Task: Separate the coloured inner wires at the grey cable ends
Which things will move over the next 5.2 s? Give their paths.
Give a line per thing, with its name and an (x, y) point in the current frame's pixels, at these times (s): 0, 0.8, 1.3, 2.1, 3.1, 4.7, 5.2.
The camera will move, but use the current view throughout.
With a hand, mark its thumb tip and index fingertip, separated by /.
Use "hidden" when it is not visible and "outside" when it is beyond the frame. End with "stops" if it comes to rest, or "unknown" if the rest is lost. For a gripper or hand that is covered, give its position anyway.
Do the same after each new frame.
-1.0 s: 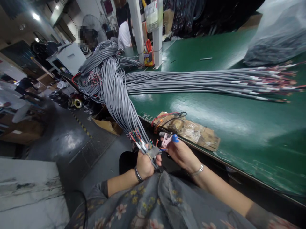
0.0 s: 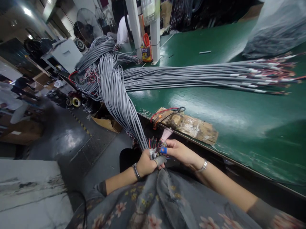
bunch of grey cables with coloured wire ends: (152, 153) (144, 148) (141, 146) (145, 144) (145, 147) (143, 148) (151, 151)
left hand: (169, 157)/(162, 162) (159, 149)/(158, 156) (156, 146)/(153, 151) (162, 147)/(160, 151) (161, 144)/(159, 150) (157, 142)/(154, 149) unknown
right hand: (159, 150)/(161, 152) (157, 147)/(161, 151) (160, 150)/(162, 151) (171, 129)/(162, 135) (169, 132)/(163, 137) (171, 130)/(162, 133) (170, 129)/(163, 131)

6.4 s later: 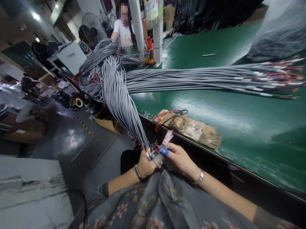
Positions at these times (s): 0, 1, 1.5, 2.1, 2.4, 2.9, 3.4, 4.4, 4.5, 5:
bunch of grey cables with coloured wire ends: (151, 155) (145, 149) (146, 150) stops
left hand: (167, 155)/(160, 158) (160, 147)/(161, 153) (161, 148)/(160, 155) (158, 148)/(158, 153) (159, 147)/(159, 153) (160, 146)/(159, 154) (158, 149)/(159, 154) (163, 148)/(162, 154) (164, 147)/(162, 153) (162, 150)/(161, 155)
right hand: (160, 150)/(162, 152) (172, 135)/(166, 145) (175, 132)/(164, 136) (172, 134)/(164, 140) (173, 133)/(164, 136) (174, 133)/(165, 135) (172, 134)/(166, 136) (176, 132)/(164, 139) (174, 132)/(164, 136) (179, 134)/(168, 139)

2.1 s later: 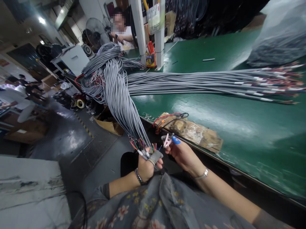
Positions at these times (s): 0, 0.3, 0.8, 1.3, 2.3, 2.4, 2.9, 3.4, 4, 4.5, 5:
bunch of grey cables with coloured wire ends: (145, 154) (146, 152) (146, 153) (145, 155) (148, 152) (148, 153) (147, 154) (160, 159) (166, 173) (156, 174) (119, 165)
left hand: (159, 151)/(159, 156) (160, 149)/(160, 156) (160, 149)/(160, 157) (159, 152)/(160, 157) (163, 150)/(163, 157) (165, 150)/(162, 156) (163, 153)/(162, 158) (175, 162)/(174, 165) (171, 180)/(174, 162) (169, 184)/(169, 174) (128, 162)/(136, 163)
right hand: (173, 137)/(165, 142) (174, 136)/(165, 139) (175, 136)/(166, 138) (173, 137)/(167, 139) (177, 135)/(165, 141) (175, 135)/(165, 139) (180, 137)/(169, 142) (180, 157)/(176, 155) (167, 181)/(164, 178) (167, 176)/(164, 179) (170, 171)/(169, 173)

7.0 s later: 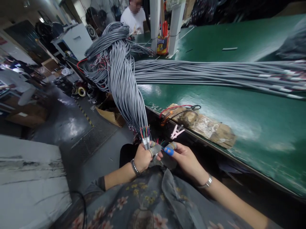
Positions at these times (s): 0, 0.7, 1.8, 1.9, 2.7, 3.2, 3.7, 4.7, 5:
bunch of grey cables with coloured wire ends: (146, 142) (151, 139) (155, 135) (154, 134) (154, 132) (154, 135) (153, 134) (150, 136) (150, 134)
left hand: (163, 145)/(160, 153) (171, 148)/(162, 153) (174, 146)/(165, 152) (174, 145)/(166, 151) (172, 143)/(165, 147) (174, 145)/(167, 152) (174, 142)/(166, 147) (172, 143)/(165, 148) (170, 141)/(163, 146)
right hand: (165, 149)/(167, 152) (189, 131)/(174, 138) (182, 126)/(171, 135) (180, 127)/(173, 135) (182, 125)/(169, 130) (184, 128)/(172, 131) (181, 128)/(173, 134) (183, 128)/(174, 133) (182, 126)/(170, 130)

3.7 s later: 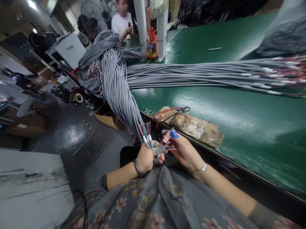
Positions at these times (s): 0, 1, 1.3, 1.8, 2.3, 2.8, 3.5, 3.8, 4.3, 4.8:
bunch of grey cables with coloured wire ends: (148, 139) (145, 141) (145, 139) (144, 142) (145, 141) (145, 142) (146, 146) (150, 149) (149, 146) (148, 146)
left hand: (167, 146)/(161, 151) (165, 147)/(160, 151) (163, 144)/(159, 149) (163, 147)/(158, 151) (164, 143)/(160, 149) (164, 144)/(161, 149) (164, 149)/(160, 153) (169, 154)/(161, 158) (169, 152)/(162, 158) (166, 151)/(160, 157)
right hand: (172, 132)/(167, 137) (174, 132)/(167, 137) (173, 130)/(164, 133) (174, 129)/(166, 135) (175, 130)/(166, 135) (174, 130)/(164, 133) (172, 138)/(164, 144) (164, 148)/(167, 150) (171, 147)/(168, 151) (162, 148)/(166, 152)

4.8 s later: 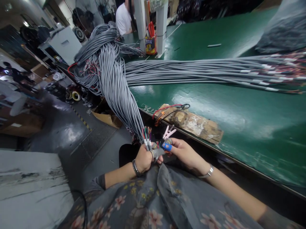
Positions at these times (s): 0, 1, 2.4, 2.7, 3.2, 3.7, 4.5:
bunch of grey cables with coloured wire ends: (148, 144) (144, 137) (142, 139) (144, 139) (144, 143) (154, 146) (144, 141)
left hand: (166, 148)/(160, 155) (162, 143)/(159, 147) (162, 141)/(158, 147) (164, 142)/(160, 147) (163, 145)/(159, 150) (170, 153)/(165, 159) (163, 145)/(159, 151)
right hand: (162, 145)/(166, 149) (173, 128)/(162, 131) (173, 129)/(169, 138) (173, 127)/(165, 132) (174, 137)/(166, 144) (165, 144)/(166, 148) (161, 145)/(166, 148)

